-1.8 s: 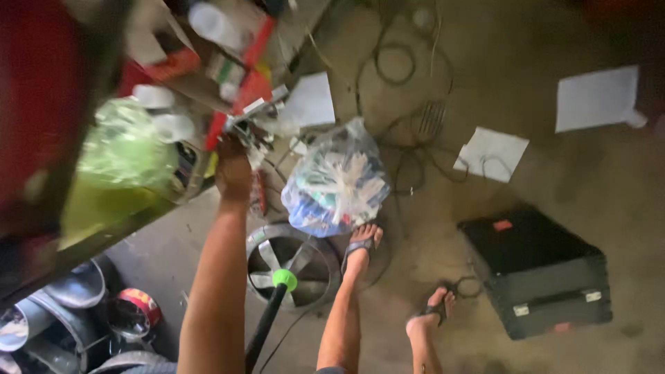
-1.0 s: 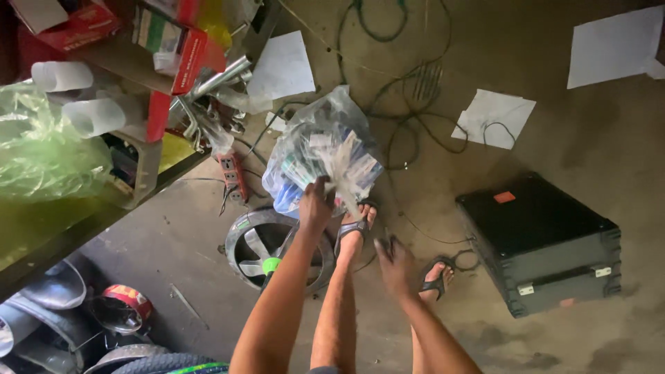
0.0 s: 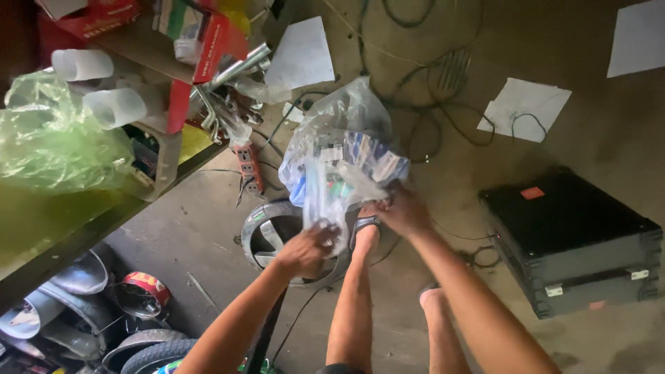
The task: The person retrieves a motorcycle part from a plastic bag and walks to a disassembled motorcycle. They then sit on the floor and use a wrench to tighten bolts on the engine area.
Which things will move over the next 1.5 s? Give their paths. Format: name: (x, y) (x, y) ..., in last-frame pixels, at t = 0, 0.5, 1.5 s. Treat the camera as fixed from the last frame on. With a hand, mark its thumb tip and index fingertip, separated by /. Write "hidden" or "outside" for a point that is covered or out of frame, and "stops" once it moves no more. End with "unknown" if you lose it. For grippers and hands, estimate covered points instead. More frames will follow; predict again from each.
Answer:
left hand: (322, 258)/(336, 247) (280, 186)/(269, 173) (370, 186)/(367, 183)
right hand: (372, 202)/(383, 203) (435, 181)/(431, 178) (432, 202)/(429, 210)

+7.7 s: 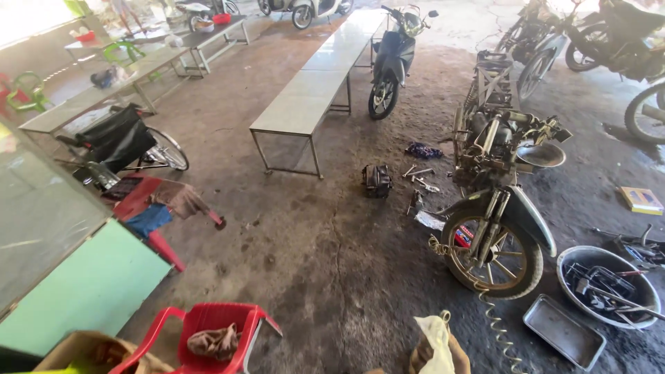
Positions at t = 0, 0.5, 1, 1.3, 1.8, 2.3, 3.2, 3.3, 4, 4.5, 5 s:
chrome kick-start lever with black rubber grip: hidden (353, 221) (351, 146) (363, 139) (376, 101) (384, 94) (404, 84) (402, 87) (395, 95) (390, 100) (395, 82)
small whitish plastic wrapper: hidden (375, 260) (380, 203) (390, 195) (393, 164) (400, 158) (410, 156) (411, 160) (381, 173) (376, 177) (405, 149)

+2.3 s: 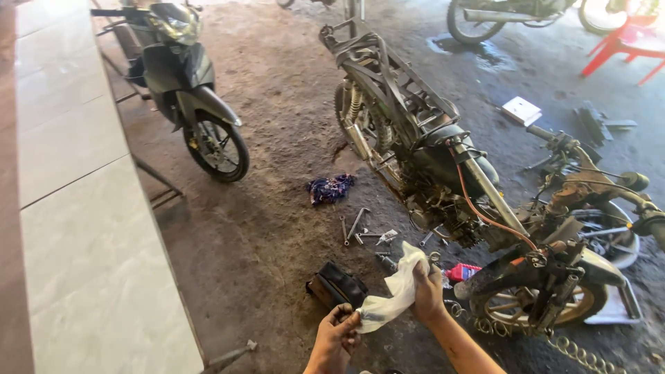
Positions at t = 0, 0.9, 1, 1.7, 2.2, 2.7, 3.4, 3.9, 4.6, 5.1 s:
chrome kick-start lever with black rubber grip: (382, 310) (399, 259) (399, 264) (376, 269) (362, 271) (354, 243) (348, 237) (315, 204) (350, 249) (364, 239)
small whitish plastic wrapper: (396, 293) (415, 255) (423, 260) (390, 301) (387, 310) (397, 243) (399, 220) (407, 276) (418, 304) (418, 304)
left hand: (353, 313)/(350, 310) (395, 281)/(395, 274) (401, 293)/(403, 288) (372, 313)/(378, 295) (345, 263)/(351, 269) (327, 242)/(336, 247) (325, 242)/(332, 245) (287, 217)/(304, 223) (313, 248)/(326, 257) (332, 224)/(344, 244)
right hand: (419, 263)/(407, 264) (425, 250)/(424, 256) (443, 248)/(434, 256) (410, 278)/(402, 284) (397, 278)/(392, 284) (394, 266)/(401, 251) (400, 254)/(413, 228) (426, 279)/(435, 271) (372, 253)/(382, 238) (395, 254)/(397, 238)

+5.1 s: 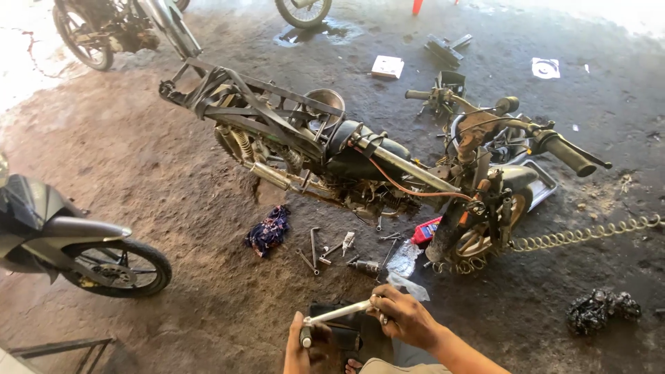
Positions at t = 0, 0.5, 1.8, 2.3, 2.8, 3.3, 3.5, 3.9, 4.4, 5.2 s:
chrome kick-start lever with black rubber grip: (338, 313) (345, 244) (314, 217) (314, 214) (318, 216) (317, 217) (316, 216) (318, 217) (328, 213) (335, 209)
left hand: (297, 313)/(320, 322) (304, 221)/(319, 225) (294, 202)/(306, 206) (299, 197)/(310, 201) (303, 196)/(312, 200) (302, 196)/(312, 201) (302, 196)/(312, 202) (310, 196)/(317, 202) (319, 201)/(324, 207) (326, 198)/(329, 204)
right hand: (378, 315)/(370, 301) (366, 238)/(368, 234) (331, 208)/(330, 212) (330, 209)/(326, 208) (333, 209)/(328, 207) (331, 213)/(327, 209) (333, 212)/(327, 210) (333, 215)/(330, 215) (338, 215)/(339, 213) (343, 211)/(346, 208)

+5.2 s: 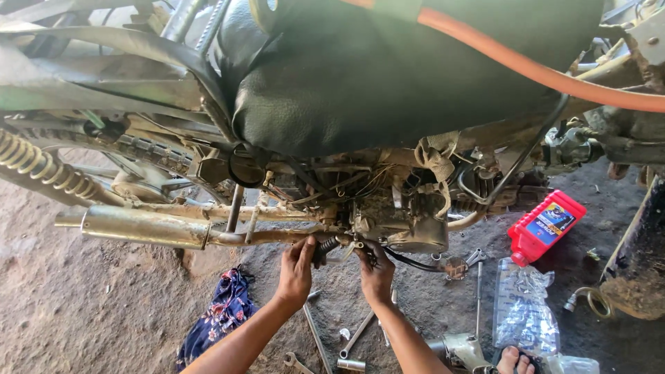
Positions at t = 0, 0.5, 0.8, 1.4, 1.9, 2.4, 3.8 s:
L-shaped steel socket wrench: (315, 332) (315, 332) (315, 332) (315, 332) (315, 332) (315, 332) (345, 292)
left hand: (309, 239)/(321, 249) (312, 230)/(325, 240) (317, 234)/(326, 242) (316, 233)/(327, 241) (316, 229)/(325, 243) (314, 226)/(322, 242) (319, 255)/(316, 241)
right hand: (359, 250)/(362, 241) (359, 247)/(363, 241) (359, 248)/(363, 242) (358, 247)/(362, 243) (359, 247)/(365, 247) (357, 244)/(363, 247) (330, 295)/(330, 312)

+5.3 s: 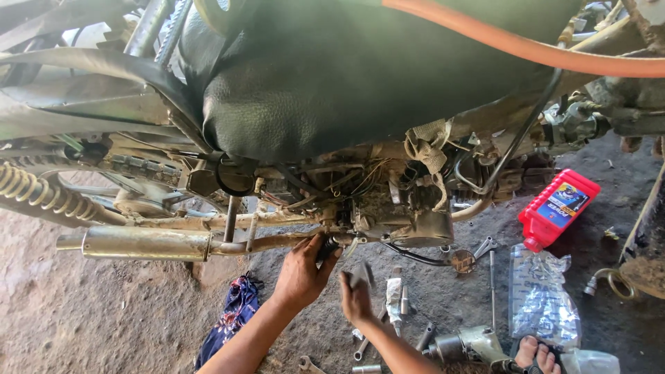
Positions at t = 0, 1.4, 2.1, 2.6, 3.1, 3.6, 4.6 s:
chrome kick-start lever with black rubber grip: (343, 249) (343, 250) (340, 249) (333, 258) (345, 264) (352, 260) (344, 260)
L-shaped steel socket wrench: (365, 283) (350, 285) (340, 294) (315, 321) stops
left hand: (338, 251)/(329, 237) (339, 250)/(330, 236) (344, 250)/(333, 228) (347, 301)/(325, 299) (349, 275)/(350, 258) (351, 266)/(352, 264) (354, 240)/(349, 232)
right hand: (341, 273)/(344, 275) (338, 277)/(339, 298) (330, 288)/(336, 309) (353, 273)/(355, 278) (373, 247)/(346, 257) (367, 252)/(344, 269) (338, 255)/(342, 268)

